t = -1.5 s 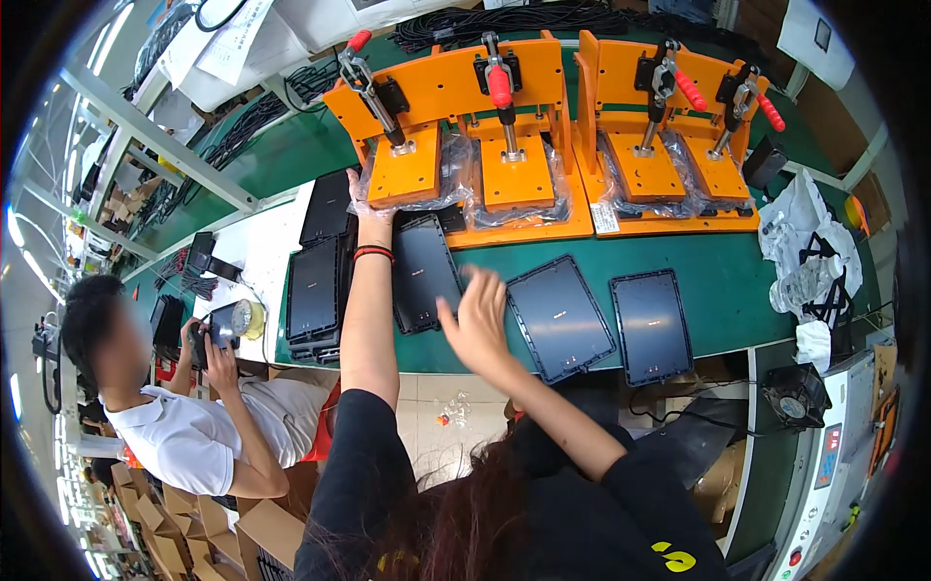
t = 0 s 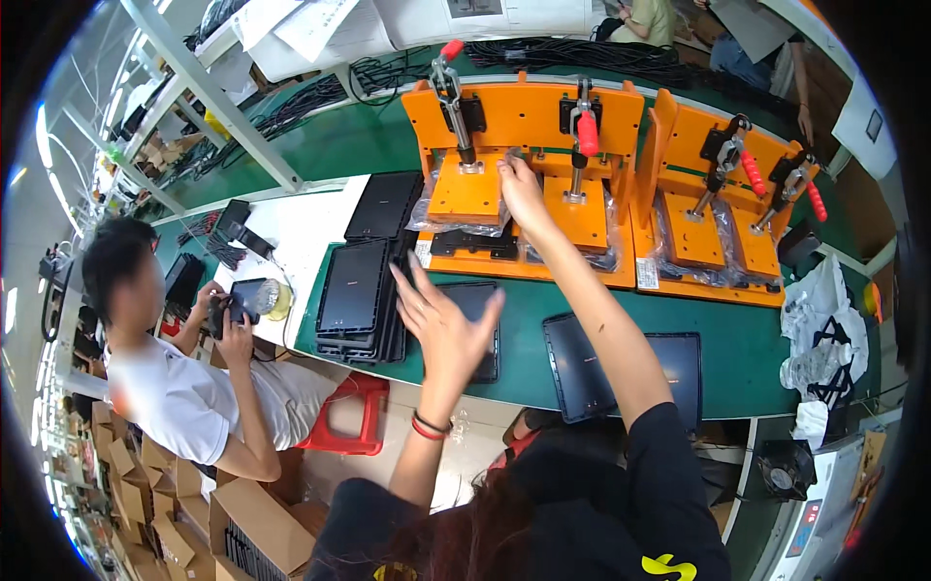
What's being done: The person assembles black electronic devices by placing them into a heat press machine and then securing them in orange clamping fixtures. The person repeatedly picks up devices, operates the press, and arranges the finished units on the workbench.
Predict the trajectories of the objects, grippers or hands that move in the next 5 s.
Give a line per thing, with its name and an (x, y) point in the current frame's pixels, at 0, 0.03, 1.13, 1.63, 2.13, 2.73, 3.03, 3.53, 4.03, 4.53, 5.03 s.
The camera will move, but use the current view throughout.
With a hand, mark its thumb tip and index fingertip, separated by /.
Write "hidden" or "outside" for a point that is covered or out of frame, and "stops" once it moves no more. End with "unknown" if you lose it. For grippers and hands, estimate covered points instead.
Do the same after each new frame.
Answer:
black framed solar panel device: (468, 331) (468, 331) (468, 331) (473, 343) (612, 367) (602, 381) (609, 378) (629, 378) (598, 394) (601, 359) (590, 359)
left hand: (487, 303)/(412, 261) (476, 269)/(396, 236) (484, 226)/(462, 189) (423, 339)/(404, 323) (578, 390)/(545, 357) (526, 344)/(557, 327) (537, 350)/(563, 323) (535, 347)/(569, 305) (537, 247)/(583, 242) (575, 250)/(605, 252) (589, 264)/(609, 268)
right hand: (497, 160)/(503, 156) (498, 160)/(505, 156) (506, 298)/(532, 263) (477, 344)/(507, 318) (641, 363)/(666, 340) (682, 393)/(699, 365) (631, 442)/(633, 420) (635, 438)/(624, 434) (623, 444)/(631, 423) (616, 413)/(621, 390) (601, 416)/(601, 394)

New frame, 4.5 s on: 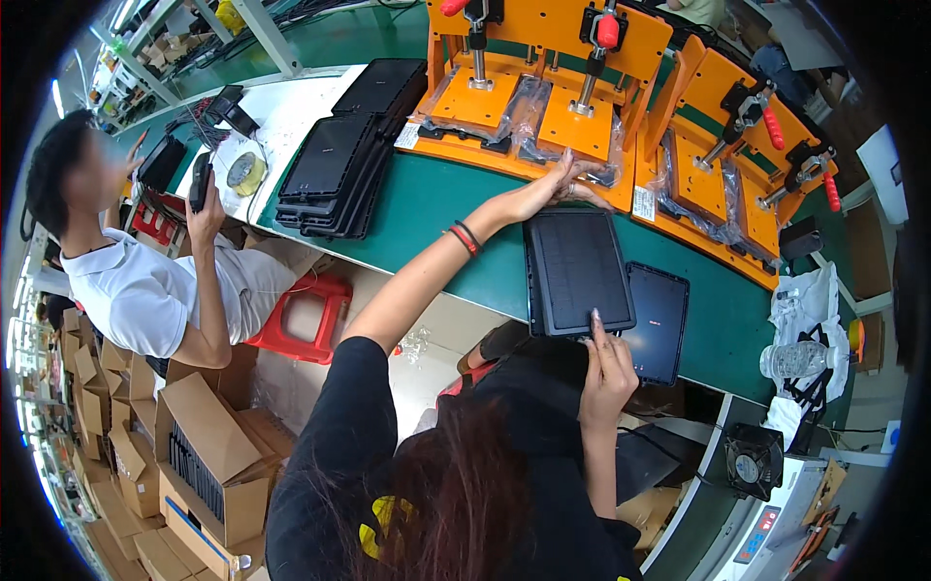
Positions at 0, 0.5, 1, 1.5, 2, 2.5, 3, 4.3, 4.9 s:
black framed solar panel device: (580, 270) (568, 275) (570, 273) (567, 271) (537, 252) stops
left hand: (571, 150)/(602, 171) (583, 174)/(602, 191) (584, 181)/(593, 191) (570, 189)/(584, 191) (534, 150)/(546, 170) (536, 150)/(530, 169) stops
right hand: (587, 342)/(597, 315) (569, 344)/(573, 316) (577, 341)/(581, 313) (577, 346)/(582, 318) (544, 349)/(541, 320) (486, 379)/(475, 357) (483, 360)/(477, 351) stops

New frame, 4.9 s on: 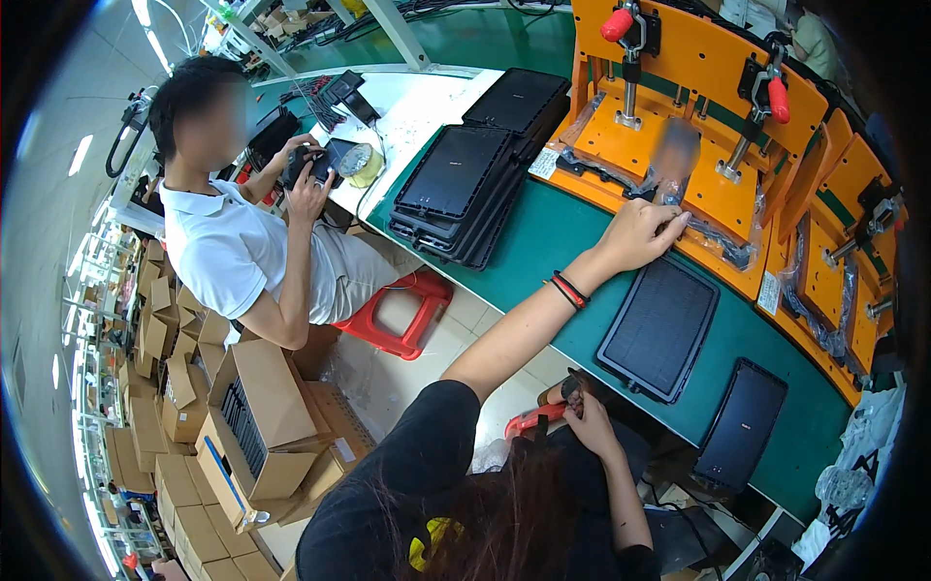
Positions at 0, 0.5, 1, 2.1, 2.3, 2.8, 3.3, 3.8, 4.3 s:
left hand: (684, 217)/(669, 230) (683, 217)/(671, 227) (686, 219)/(679, 228) (686, 218)/(676, 228) (686, 217)/(677, 228) (685, 218)/(677, 226) (668, 232)/(662, 251) (724, 570)/(716, 572) unknown
right hand: (565, 411)/(573, 402) (566, 411)/(573, 405) (570, 410)/(574, 404) (573, 412)/(572, 384) (573, 412)/(570, 381) (574, 412)/(566, 382) (588, 434)/(587, 402) (639, 550)/(680, 555) outside

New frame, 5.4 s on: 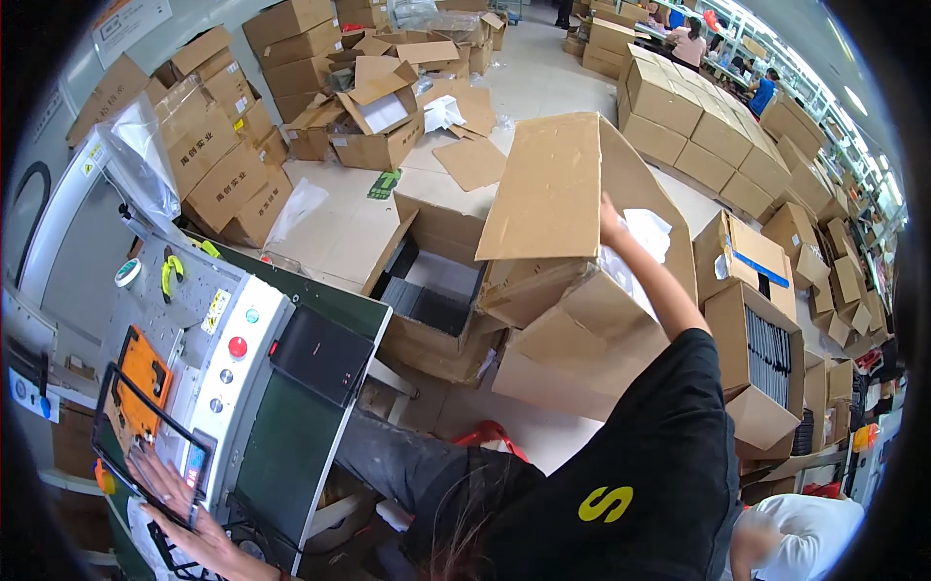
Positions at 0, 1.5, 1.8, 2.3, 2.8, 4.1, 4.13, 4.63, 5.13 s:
black rectangular plastic frame: (150, 443) outside outside outside (265, 568) outside outside outside outside
black rectangular plastic frame: hidden (143, 373) (138, 386) (136, 394) stops
left hand: (136, 499)/(132, 459) outside outside outside outside outside outside outside outside
right hand: (582, 219)/(572, 204) (131, 323)/(121, 331) (153, 410)/(149, 407) (143, 355)/(137, 348) (175, 309)/(153, 291) (149, 508)/(137, 504) (145, 504)/(132, 497) (139, 491)/(133, 478) (142, 495)/(141, 489)

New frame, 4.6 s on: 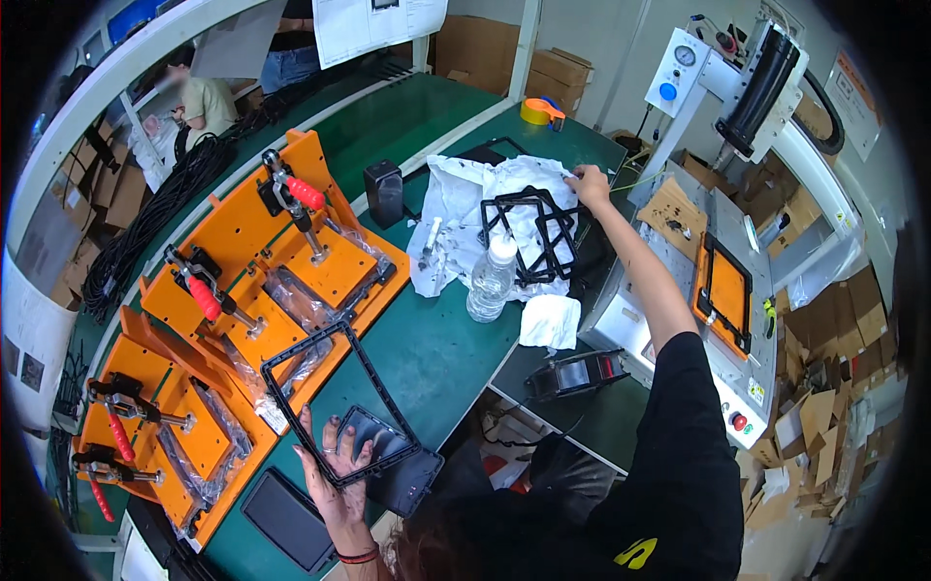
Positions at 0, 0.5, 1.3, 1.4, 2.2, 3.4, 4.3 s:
black rectangular plastic frame: (342, 402) (352, 404) (344, 420) (345, 418) (347, 416) (382, 404) (368, 410)
small white tissue piece: (569, 180) (560, 187) (551, 185) (557, 184) (560, 172) (699, 181) (612, 169)
left hand: (294, 449)/(300, 407) (303, 448)/(312, 407) (300, 464)/(306, 424) (301, 464)/(307, 423) (300, 460)/(309, 422) (332, 440)/(341, 404) (321, 445)/(330, 412)
right hand: (564, 181)/(575, 176) (561, 183)/(563, 182) (554, 177)/(556, 173) (558, 176)/(562, 170) (559, 165)/(564, 164) (711, 179)/(711, 179) (629, 161)/(626, 158)

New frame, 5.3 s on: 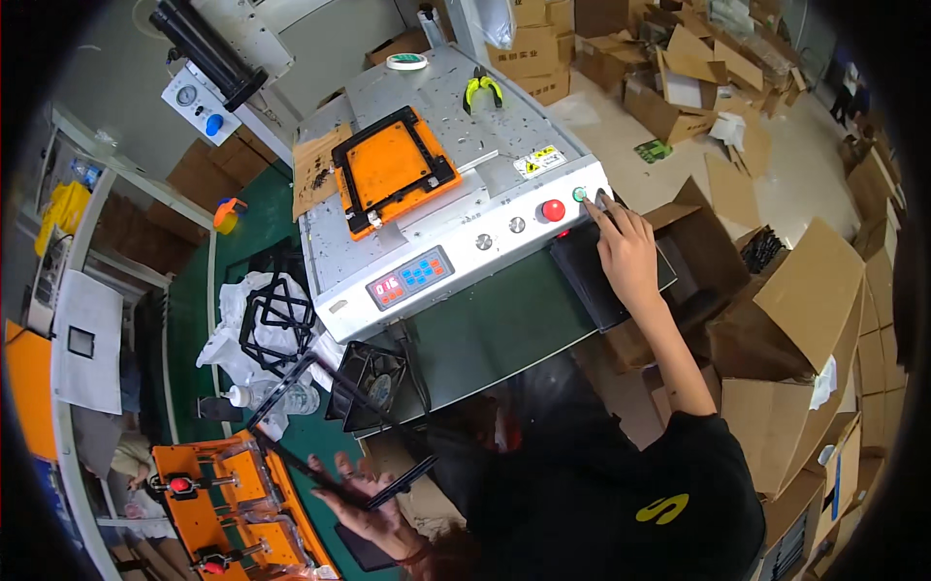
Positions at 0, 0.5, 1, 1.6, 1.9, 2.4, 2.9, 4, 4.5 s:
black rectangular plastic frame: (343, 431) (461, 387) (504, 442) (448, 438) (453, 434) (451, 433) (444, 432) stops
flat black panel: (589, 276) (589, 276) (589, 276) (606, 271) (610, 276) (650, 243) (480, 402) (446, 430) (439, 436)
left hand: (314, 493)/(304, 452) (404, 436)/(425, 397) (485, 461)/(558, 426) (442, 453)/(482, 398) (397, 482)/(485, 396) (404, 486)/(480, 384) (394, 487)/(468, 390) (415, 488)/(445, 375) (405, 474)/(446, 386)
right hand: (608, 231)/(592, 198) (600, 335)/(528, 281) (512, 403)/(435, 403) (608, 321)/(626, 281) (619, 326)/(639, 278) (709, 263)/(684, 236) (552, 475)/(528, 394) (502, 487)/(484, 439) (505, 465)/(496, 399)

